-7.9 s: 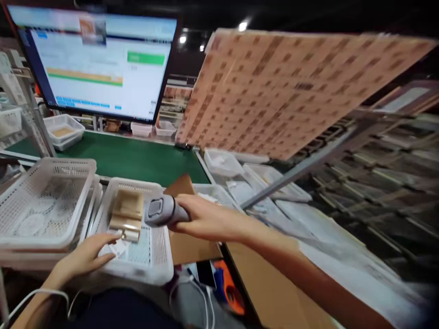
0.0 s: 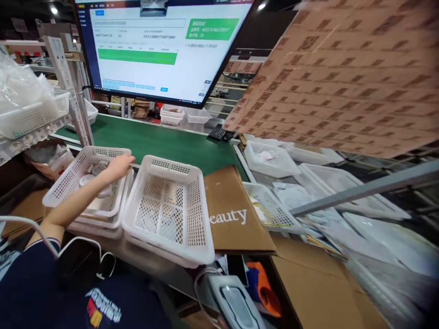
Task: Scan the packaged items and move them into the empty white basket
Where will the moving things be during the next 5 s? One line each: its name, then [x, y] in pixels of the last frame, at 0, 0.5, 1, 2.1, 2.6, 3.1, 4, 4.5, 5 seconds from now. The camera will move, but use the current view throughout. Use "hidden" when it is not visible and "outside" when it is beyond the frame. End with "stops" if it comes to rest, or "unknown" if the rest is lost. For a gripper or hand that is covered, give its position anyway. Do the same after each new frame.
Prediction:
gray handheld barcode scanner: hidden hidden [190, 248] [166, 208] [174, 223] [178, 217] [154, 203] [199, 217] [169, 221]
round white cosmetic jar: hidden [105, 185] [105, 185] [144, 192] [149, 205] [156, 222] stops
round white cosmetic jar: hidden hidden hidden hidden hidden hidden [144, 177] [184, 198] [184, 198]

